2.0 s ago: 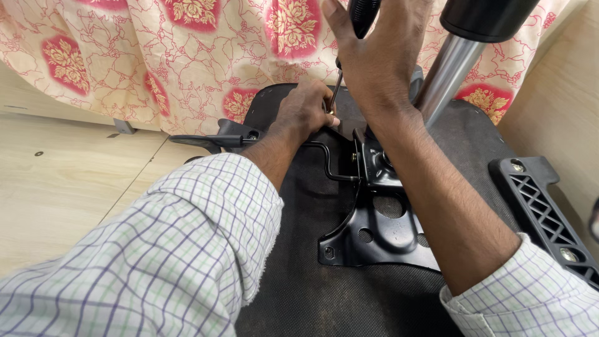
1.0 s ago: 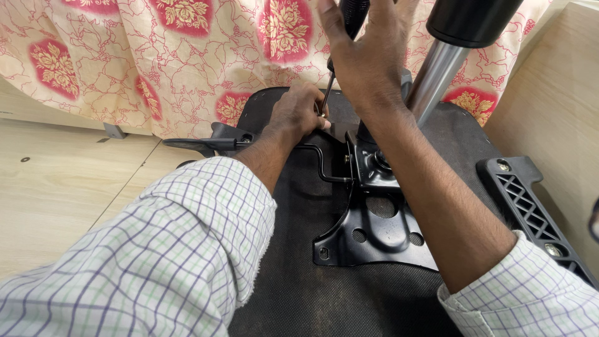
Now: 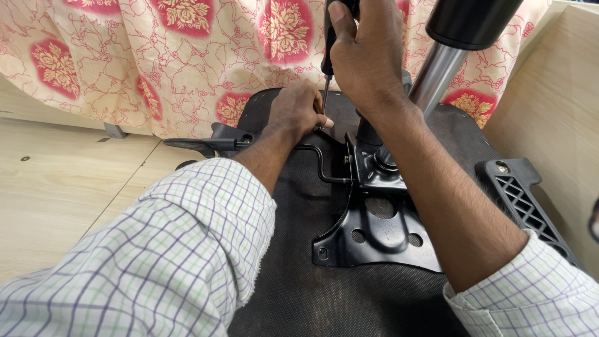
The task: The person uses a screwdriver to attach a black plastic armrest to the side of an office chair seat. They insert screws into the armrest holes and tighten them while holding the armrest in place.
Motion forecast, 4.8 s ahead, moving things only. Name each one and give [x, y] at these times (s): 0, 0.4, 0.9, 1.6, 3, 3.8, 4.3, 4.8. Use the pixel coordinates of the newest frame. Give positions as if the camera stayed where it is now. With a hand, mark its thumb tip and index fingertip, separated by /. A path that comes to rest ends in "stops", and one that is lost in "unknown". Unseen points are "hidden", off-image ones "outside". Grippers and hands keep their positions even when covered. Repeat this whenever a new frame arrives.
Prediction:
black-handled screwdriver: [330, 47] [332, 49] [333, 49] [334, 49] [442, 69] [504, 142] [430, 127] [445, 106]
metal screw: [321, 120] [320, 123] [320, 125] [319, 128] hidden [321, 115] [315, 129] [311, 111]
left hand: [332, 128]/[318, 115] [331, 125]/[316, 113] [328, 121]/[325, 115] [330, 122]/[317, 111] [332, 122]/[317, 115] [319, 100]/[298, 105] [307, 110]/[294, 132] [304, 89]/[288, 106]
right hand: [338, 10]/outside [320, 5]/outside unknown

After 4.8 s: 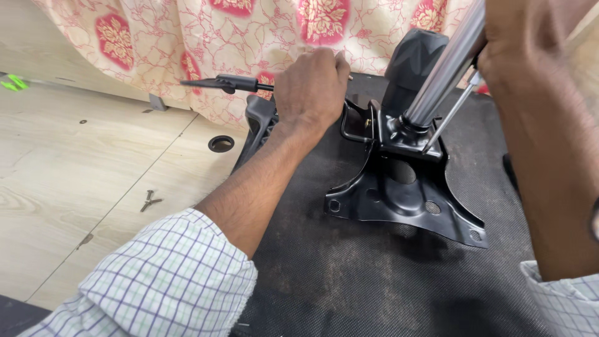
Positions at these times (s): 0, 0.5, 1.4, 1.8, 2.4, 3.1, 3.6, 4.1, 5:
black-handled screwdriver: [477, 75] [495, 16] [193, 31] [127, 65] [85, 93] [82, 106] [82, 106] [89, 107] [155, 152]
black chair tilt mechanism with gas cylinder: [414, 126] [415, 107] [204, 110] [152, 130] [105, 138] [100, 149] [87, 132] [102, 140] [73, 145]
metal screw: [350, 78] [331, 57] [80, 83] [47, 107] [36, 133] [43, 145] [45, 141] [45, 146] [154, 180]
left hand: [346, 55]/[329, 73] [323, 25]/[306, 44] [75, 64]/[79, 81] [47, 93]/[52, 111] [34, 124]/[38, 140] [41, 138]/[44, 155] [37, 134]/[36, 149] [42, 141]/[40, 156] [182, 189]/[167, 192]
right hand: [435, 31]/[478, 1] [381, 20]/outside [121, 52]/[135, 35] [65, 57]/[78, 45] [23, 68]/[38, 45] [27, 86]/[42, 62] [20, 83]/[37, 71] [38, 94]/[38, 58] [143, 121]/[163, 121]

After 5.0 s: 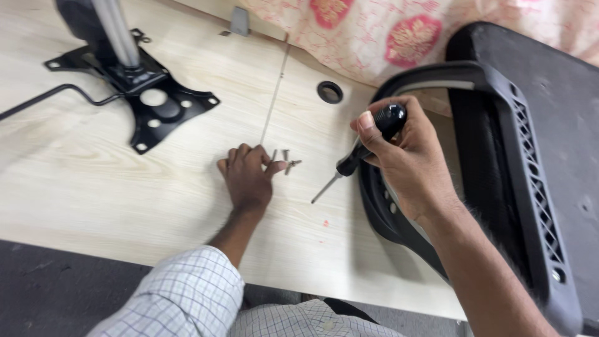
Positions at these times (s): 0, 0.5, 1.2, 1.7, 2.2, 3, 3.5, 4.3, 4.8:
black-handled screwdriver: [360, 152] outside outside outside outside outside outside outside outside
metal screw: [274, 155] [306, 197] [343, 223] [386, 254] stops
silver round-head screw: [558, 274] [558, 274] [558, 274] [558, 274] [558, 274] outside outside [570, 336] [545, 316]
left hand: [288, 165]/[269, 165] [317, 208]/[296, 202] [384, 232]/[349, 230] outside/[486, 252] outside/[530, 270] [593, 265]/[503, 259] outside outside outside
right hand: [365, 118]/[370, 116] outside outside outside outside outside outside outside outside

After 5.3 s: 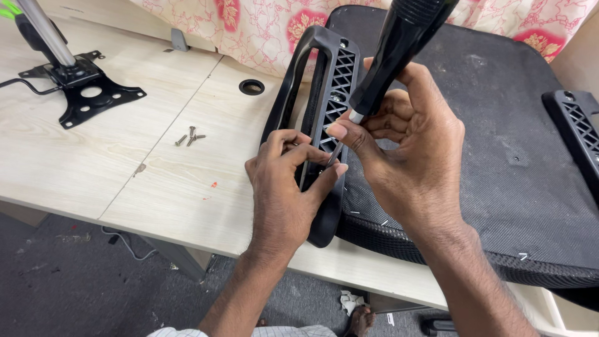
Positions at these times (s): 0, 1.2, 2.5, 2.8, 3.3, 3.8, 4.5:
black-handled screwdriver: [377, 82] [354, 76] [359, 83] [361, 78] [358, 78] [370, 75] [377, 77]
left hand: [348, 172]/[329, 168] [346, 165]/[324, 163] [336, 171]/[315, 172] [336, 171]/[316, 171] [337, 169]/[320, 164] [337, 172]/[320, 169] [348, 165]/[337, 155]
right hand: [334, 121]/[366, 71] [326, 126]/[360, 87] [318, 143]/[335, 146] [321, 142]/[333, 142] [327, 142]/[337, 127] [333, 132]/[344, 120] [361, 129]/[387, 77]

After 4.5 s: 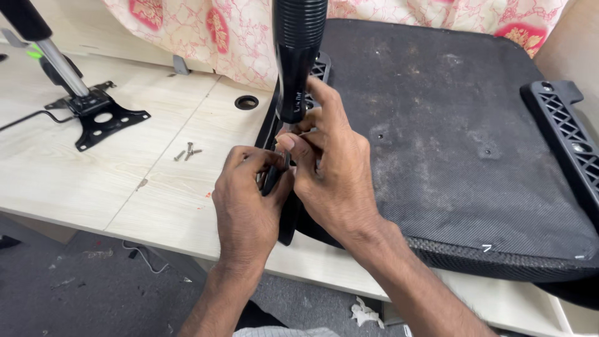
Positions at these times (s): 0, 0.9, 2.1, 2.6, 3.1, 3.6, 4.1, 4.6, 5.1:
black-handled screwdriver: [294, 89] [292, 86] [290, 91] [280, 98] [287, 97] [280, 101] [290, 102] [277, 99] [288, 97]
left hand: [293, 173]/[282, 164] [298, 179]/[289, 174] [291, 171]/[287, 158] [283, 173]/[279, 161] [287, 177]/[283, 170] [286, 174]/[283, 167] [288, 174]/[279, 171] [290, 175]/[281, 169] [289, 177]/[276, 170]
right hand: [289, 138]/[304, 88] [276, 134]/[295, 89] [279, 144]/[287, 94] [266, 149]/[280, 132] [273, 148]/[281, 136] [273, 149]/[275, 135] [268, 147]/[281, 127] [273, 139]/[287, 84] [266, 138]/[288, 86]

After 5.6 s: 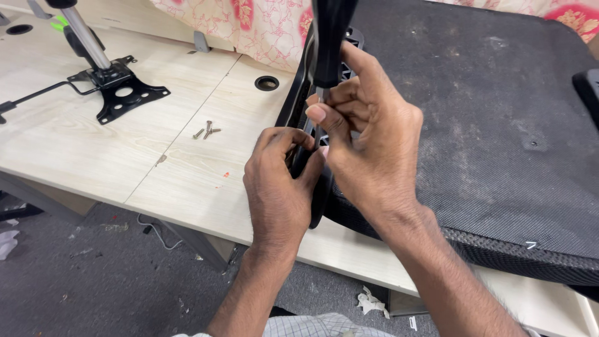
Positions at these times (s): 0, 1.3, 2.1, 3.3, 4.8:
black-handled screwdriver: [328, 58] [330, 51] [316, 54] [316, 57] [341, 46]
right hand: [316, 104]/[338, 47] [305, 105]/[330, 51] [306, 107]/[322, 57] [297, 111]/[322, 57] [309, 106]/[346, 46]

